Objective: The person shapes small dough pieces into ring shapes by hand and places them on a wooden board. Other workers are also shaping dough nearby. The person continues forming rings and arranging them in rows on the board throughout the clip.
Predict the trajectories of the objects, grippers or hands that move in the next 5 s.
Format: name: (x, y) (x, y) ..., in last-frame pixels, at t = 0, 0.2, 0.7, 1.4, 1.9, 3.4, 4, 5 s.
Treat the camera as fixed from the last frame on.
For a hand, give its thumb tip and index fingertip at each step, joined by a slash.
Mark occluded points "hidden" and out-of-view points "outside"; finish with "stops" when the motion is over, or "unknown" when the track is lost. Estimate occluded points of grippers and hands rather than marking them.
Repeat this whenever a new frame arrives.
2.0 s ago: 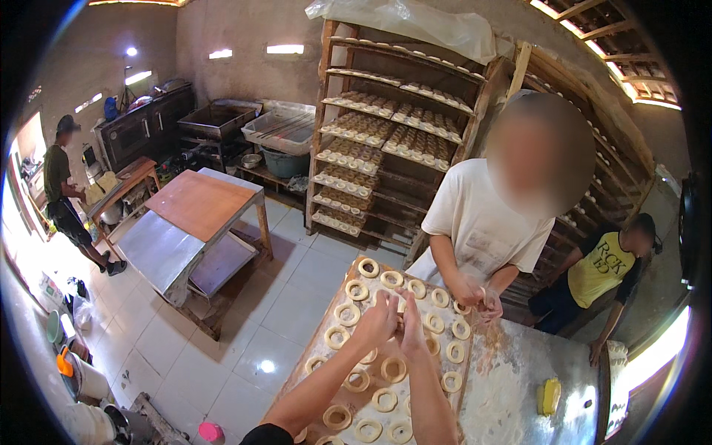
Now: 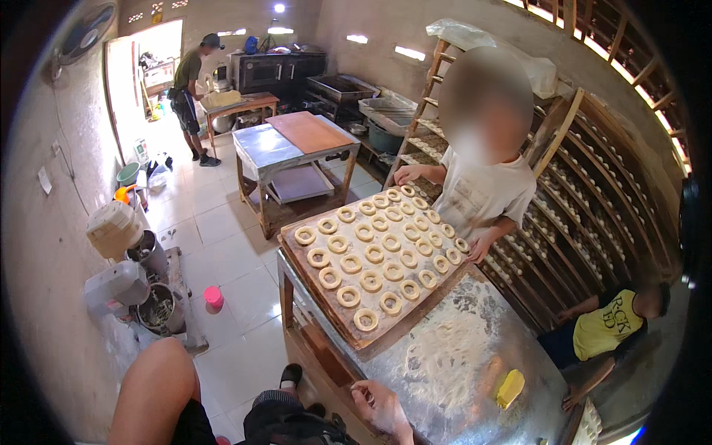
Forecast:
dough piece: hidden hidden hidden (328, 266) (361, 295) (429, 329) (385, 309) (363, 314)
dough piece: hidden hidden hidden (368, 358) (384, 409) hidden (413, 400) (413, 400)
right hand: (356, 393)/(358, 386) (356, 388)/(357, 381) (325, 371)/(326, 363) (359, 322)/(368, 319) (390, 369)/(401, 366) (438, 328)/(431, 316) (405, 316)/(399, 301) (365, 325)/(394, 321)

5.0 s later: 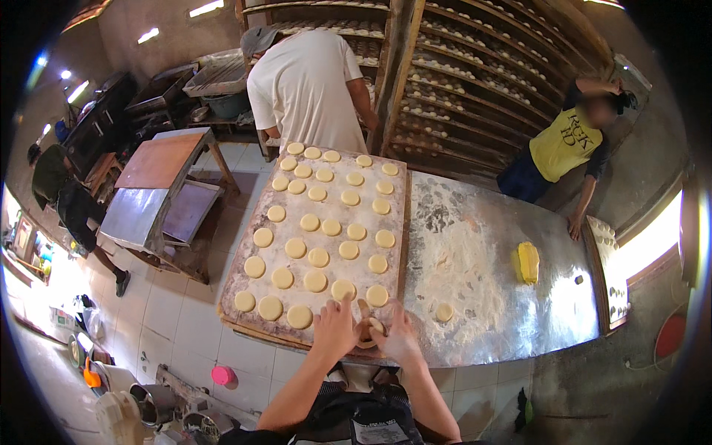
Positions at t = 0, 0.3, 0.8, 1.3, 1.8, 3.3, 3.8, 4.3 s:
dough piece: (377, 296) (377, 296) (452, 302) (473, 296) (442, 301) (388, 282) (379, 291) (373, 294)
dough piece: (344, 290) (344, 290) (419, 296) (445, 296) stops
left hand: (358, 320)/(348, 293) (357, 323)/(346, 294) (417, 291)/(411, 281) (465, 303)/(457, 297) (432, 307)/(428, 283) (389, 283)/(386, 279) (360, 295)/(358, 266) (353, 255)/(345, 243)
right hand: (377, 330)/(397, 300) (373, 325)/(390, 293) (442, 301)/(446, 292) (465, 302)/(469, 290) (454, 286)/(429, 277) (398, 278)/(395, 264) (380, 297)/(403, 269) (378, 270)/(382, 259)

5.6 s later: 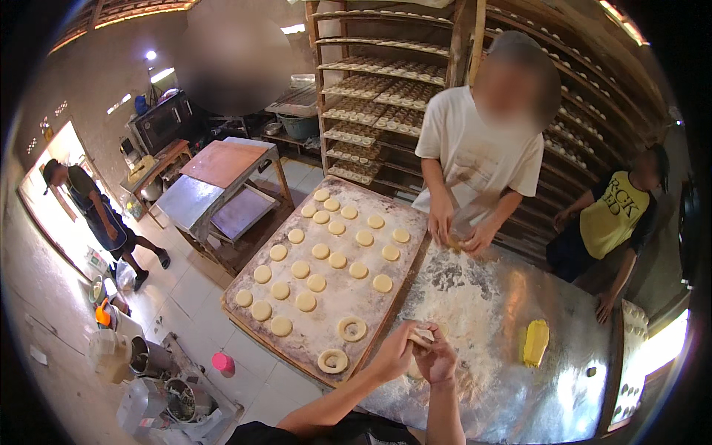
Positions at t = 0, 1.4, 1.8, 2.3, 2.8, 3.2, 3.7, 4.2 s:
dough piece: (421, 338) (377, 288) (369, 302) stops
dough piece: (382, 284) (382, 284) (382, 284) (385, 286) (459, 334) (455, 331) (432, 330) (404, 328)
dough piece: (358, 270) (358, 270) (360, 271) (361, 273) (423, 308) (435, 316) stops
left hand: (413, 343)/(414, 327) (386, 287)/(385, 285) (371, 289)/(372, 270) (361, 289)/(359, 268) (421, 307)/(424, 297) (446, 333)/(441, 326) (427, 333)/(424, 322) (399, 314)/(399, 302)
right hand: (430, 346)/(428, 325) (397, 286)/(391, 278) (384, 300)/(410, 294) (382, 299)/(401, 290) (456, 336)/(464, 330) (453, 338)/(463, 331) (436, 333)/(440, 314) (426, 313)/(415, 305)

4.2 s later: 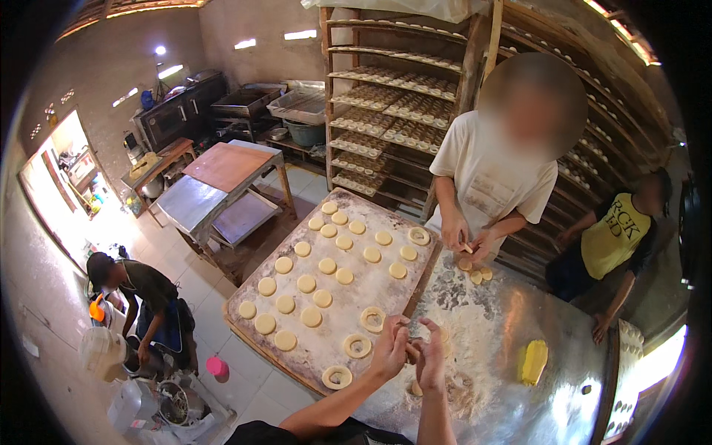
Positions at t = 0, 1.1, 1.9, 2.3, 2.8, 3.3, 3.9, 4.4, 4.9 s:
dough piece: (417, 387) (417, 387) (417, 387) (417, 387) (426, 391) (441, 389) (377, 379) (353, 336) (370, 284)
dough piece: (412, 348) (402, 300) (396, 292) (390, 293) stops
dough piece: (323, 298) (323, 298) (323, 298) (345, 275) (416, 370) (428, 364) stops
left hand: (407, 334)/(407, 321) (397, 287)/(399, 284) (388, 289)/(388, 266) (346, 281)/(344, 271) (413, 373)/(416, 365) (436, 393)/(431, 384) (381, 374)/(377, 351) (350, 329)/(352, 319) (369, 274)/(370, 269)
right hand: (433, 333)/(421, 324) (420, 288)/(413, 276) (396, 296)/(420, 282) (432, 358)/(442, 354) (422, 390)/(432, 385) (435, 391)/(446, 375) (406, 362)/(394, 347) (372, 324)/(366, 308) (391, 270)/(380, 260)

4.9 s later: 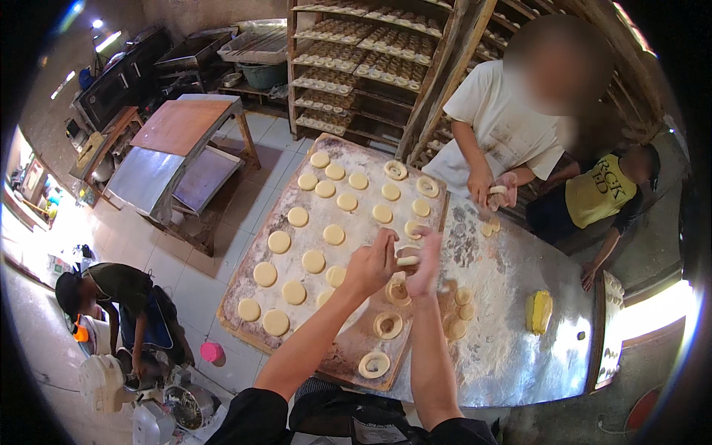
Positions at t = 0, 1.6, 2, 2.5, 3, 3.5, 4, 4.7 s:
dough piece: (407, 261) (379, 243) stops
dough piece: (336, 276) (342, 292) (475, 341) (476, 345) (452, 341) (401, 319) (392, 291) (367, 275)
dough piece: hidden (314, 267) (453, 349) (466, 362) stops
left hand: (392, 243)/(392, 236) (315, 268)/(315, 258) (454, 349)/(453, 340) (481, 351)/(473, 343) (452, 340)/(452, 322) (406, 315)/(399, 306) (380, 279)/(380, 272) (366, 236)/(349, 223)
right hand: (426, 241)/(405, 225) (346, 296)/(350, 281) (474, 341)/(480, 333) (480, 348)/(486, 332) (482, 320)/(454, 316) (412, 317)/(402, 290) (409, 283)/(385, 261) (394, 245)/(416, 231)

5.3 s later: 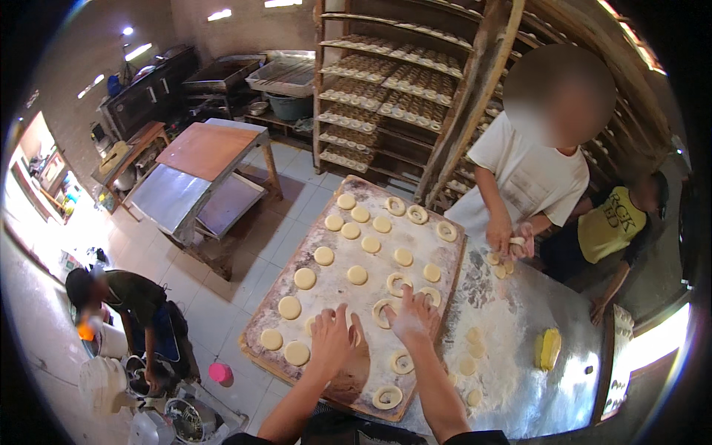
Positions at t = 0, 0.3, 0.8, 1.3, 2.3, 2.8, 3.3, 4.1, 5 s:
dough piece: (357, 275) (358, 275) (499, 349) (506, 363) (455, 388) (386, 368) (382, 347) (370, 344) (369, 347)
dough piece: (351, 338) (351, 337) (454, 387) (446, 400) (452, 403) (455, 405) (455, 405) hidden hidden
dough piece: (474, 397) (474, 397) (474, 397) (474, 397) (474, 397) (474, 397) (474, 397) (474, 397) (493, 393)
left hand: (354, 328)/(345, 305) (351, 338)/(344, 330) (446, 394)/(452, 383) (446, 390)/(448, 377) (440, 380)/(437, 369) (387, 358)/(378, 347) (380, 339)/(378, 331) (373, 345)/(370, 329) (489, 399)/(483, 394)
right hand: (391, 311)/(408, 288) (367, 275)/(372, 258) (491, 345)/(493, 337) (499, 361)/(504, 350) (454, 381)/(440, 356) (385, 363)/(385, 335) (382, 338)/(385, 316) (434, 372)/(444, 357) (489, 398)/(498, 380)

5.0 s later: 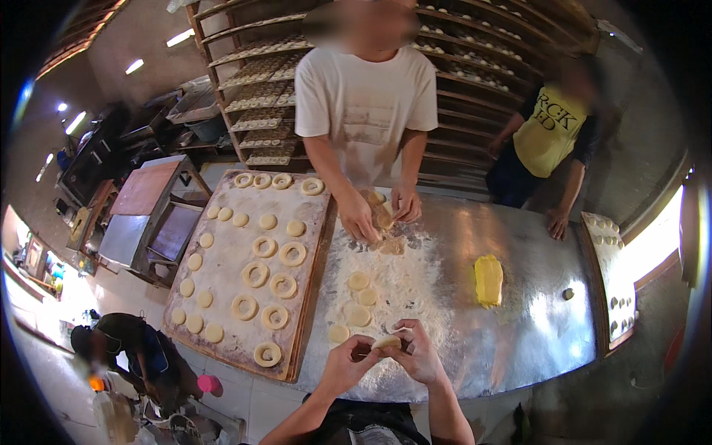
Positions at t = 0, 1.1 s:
dough piece: (387, 344) (281, 347)
left hand: (380, 351)/(377, 346) (276, 349)/(276, 338)
right hand: (385, 350)/(397, 327) (288, 340)/(282, 346)

